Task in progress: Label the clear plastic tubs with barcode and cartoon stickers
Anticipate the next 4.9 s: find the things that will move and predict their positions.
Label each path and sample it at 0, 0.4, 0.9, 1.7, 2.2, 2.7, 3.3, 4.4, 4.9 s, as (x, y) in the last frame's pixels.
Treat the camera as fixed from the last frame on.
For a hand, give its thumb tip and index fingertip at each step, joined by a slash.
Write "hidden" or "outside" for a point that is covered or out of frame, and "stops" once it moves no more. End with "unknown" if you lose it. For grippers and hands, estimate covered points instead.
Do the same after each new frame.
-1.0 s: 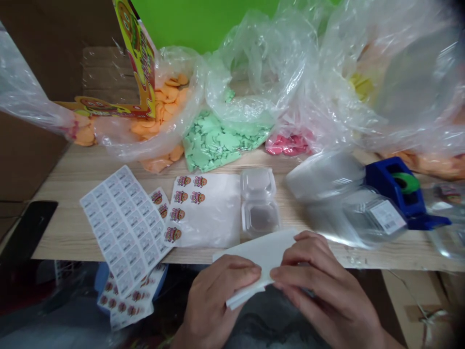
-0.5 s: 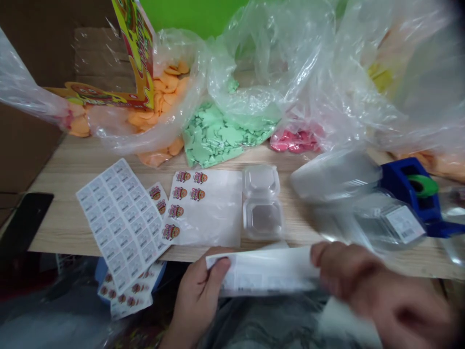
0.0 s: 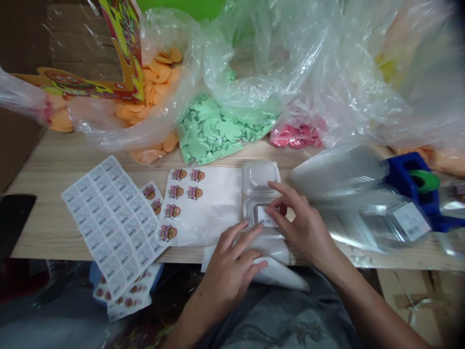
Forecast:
small barcode label sheet: (267, 266) (268, 268) (280, 264) (296, 295) (303, 268) (299, 293) (296, 287) (314, 288) (301, 247)
clear plastic clamshell tub: (262, 197) (262, 196) (266, 191) (374, 197) stops
clear plastic clamshell tub: hidden hidden hidden (264, 199) (264, 199) (264, 199) (262, 196) (280, 185) (272, 175)
white barcode sticker: (268, 217) (268, 214) (274, 196) (416, 219) stops
white barcode sticker: hidden hidden hidden hidden hidden (265, 217) (265, 211) (287, 197) (346, 168)
left hand: (262, 262)/(262, 260) (255, 259)/(258, 257) (277, 249)/(274, 246) (283, 270)/(274, 269) (265, 319)/(286, 261) (256, 263)/(264, 262) (252, 265)/(261, 262) (280, 262)/(288, 262) (289, 222)/(290, 218)
right hand: (269, 210)/(267, 187) (261, 229)/(259, 201) (273, 215)/(265, 184) (345, 308)/(332, 273) outside (271, 211)/(270, 184) (267, 219)/(260, 194) (290, 216)/(273, 183) (261, 185)/(256, 171)

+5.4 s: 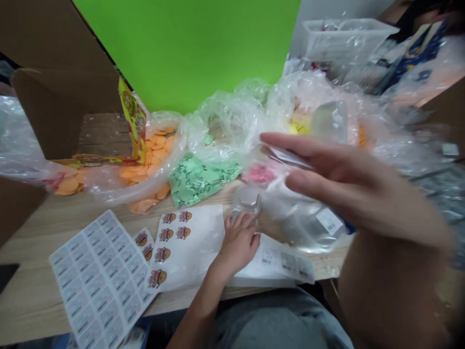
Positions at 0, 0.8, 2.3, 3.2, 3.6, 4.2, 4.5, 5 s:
small barcode label sheet: (275, 262) (262, 281) (243, 288) (232, 289) (230, 294) (248, 288) (247, 284) (251, 291)
clear plastic clamshell tub: (280, 170) (306, 209) stops
clear plastic clamshell tub: (246, 206) (246, 206) (246, 206) (246, 206) (246, 206) (246, 206) (246, 206) (232, 223)
white barcode sticker: (285, 156) (330, 221) stops
white barcode sticker: hidden (276, 274) (273, 282) (269, 284) (279, 291) (246, 241) (245, 240) (246, 225)
left hand: (257, 236)/(263, 238) (225, 262)/(220, 270) (205, 289)/(208, 296) (207, 283)/(208, 300) (200, 284)/(204, 297) (240, 288)/(241, 292) (239, 277)/(240, 283) (239, 283)/(243, 288)
right hand: (291, 182)/(271, 145) (297, 276)/(282, 249) (281, 280)/(272, 266) (273, 285)/(255, 283) (280, 304)/(274, 312) (245, 231)/(238, 213) (246, 231)/(242, 214) (238, 238)/(235, 218)

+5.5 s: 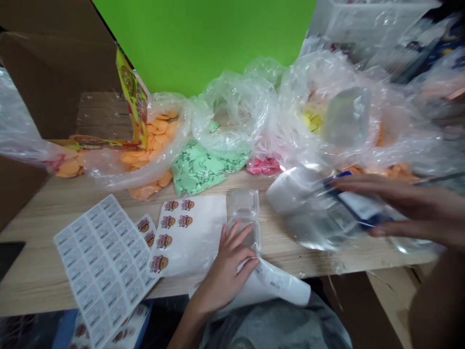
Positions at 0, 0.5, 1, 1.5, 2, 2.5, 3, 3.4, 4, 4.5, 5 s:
small barcode label sheet: (265, 284) (243, 291) (236, 288) (252, 299) (252, 284) (257, 282) (267, 281) (275, 284) (239, 300) (262, 301) (259, 297)
clear plastic clamshell tub: (334, 206) (315, 205) (315, 205) (315, 205) (315, 205) (315, 205) hidden hidden hidden hidden hidden
clear plastic clamshell tub: (243, 217) (243, 217) (243, 217) (243, 217) (243, 217) (242, 221) (303, 211) (317, 206) stops
white barcode sticker: (360, 205) (343, 218) (343, 218) (343, 218) (343, 218) (343, 218) hidden hidden hidden hidden hidden
white barcode sticker: hidden (267, 270) (251, 281) (249, 239) (242, 233) (245, 220) (319, 200) (346, 217) stops
left hand: (254, 261)/(256, 267) (229, 268)/(232, 272) (222, 276)/(226, 281) (236, 285)/(238, 289) (238, 270)/(239, 273) (242, 276)/(245, 279) (261, 264)/(259, 267) (243, 268)/(245, 272) (219, 266)/(241, 275) (241, 284)/(242, 286) (239, 273)/(237, 283)
right hand: (370, 233)/(345, 184) (288, 279)/(277, 252) (270, 286)/(251, 281) (259, 230)/(250, 220) (249, 227)/(242, 212) (243, 232)/(239, 213) (327, 236)/(302, 178) (358, 227)/(338, 195) (272, 311)/(260, 319) (249, 230)/(252, 210) (249, 232)/(249, 216)

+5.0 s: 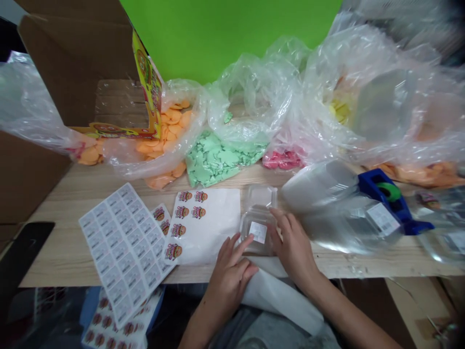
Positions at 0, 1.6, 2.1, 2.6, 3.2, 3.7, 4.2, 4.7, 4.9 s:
small barcode label sheet: (276, 293) hidden hidden outside outside (315, 273) (277, 273) (274, 286) (271, 297)
clear plastic clamshell tub: (259, 215) hidden (308, 236) (298, 218) (417, 215) (346, 205) stops
white barcode sticker: (257, 233) hidden (320, 270) (332, 227) hidden hidden (386, 220) stops
white barcode sticker: hidden hidden hidden hidden hidden hidden hidden (354, 304) (262, 232)

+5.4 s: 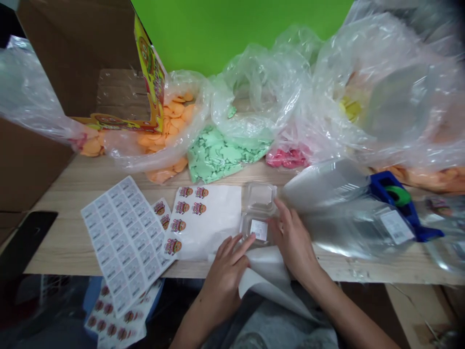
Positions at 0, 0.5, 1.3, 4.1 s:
small barcode label sheet: (267, 279) (279, 280) (278, 286) (88, 178)
large barcode label sheet: (127, 242) (127, 242) (127, 242) outside
clear plastic clamshell tub: (259, 213) (261, 214) (255, 221) (356, 209)
white barcode sticker: (259, 230) (272, 212) (256, 214) hidden
left hand: (249, 284)/(255, 279) (245, 275)/(253, 268) (266, 265)/(271, 255) outside
right hand: (269, 224)/(269, 203) (272, 225)/(269, 204) (254, 219)/(252, 210) (182, 255)/(182, 220)

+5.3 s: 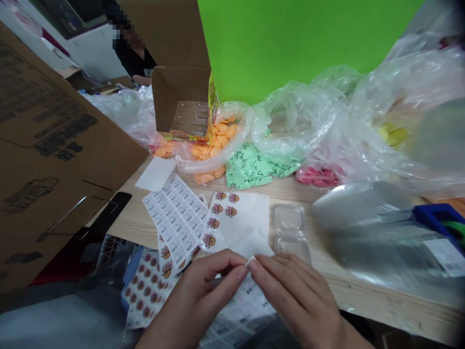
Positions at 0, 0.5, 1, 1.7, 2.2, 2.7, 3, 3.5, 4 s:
large barcode label sheet: (243, 301) (241, 285) (252, 291) (255, 283) (247, 280) (252, 276) (262, 289) (254, 296) (250, 285)
clear plastic clamshell tub: (291, 236) (291, 236) (291, 236) (291, 236) (293, 235) (346, 232) (391, 230) stops
white barcode sticker: (251, 263) (248, 259) (308, 256) (297, 255) (301, 239) (375, 247) (448, 255) stops
left hand: (246, 272)/(257, 277) (246, 260)/(248, 275) (275, 280)/(277, 284) (285, 287)/(286, 294) (282, 288)/(284, 293) (296, 283)/(296, 293) (278, 273)/(276, 289) (268, 255)/(262, 272) (267, 267)/(265, 282)
right hand: (274, 295)/(252, 268) (262, 280)/(249, 267) (318, 254)/(319, 242) (306, 254)/(304, 236) (298, 249)/(294, 230) unknown

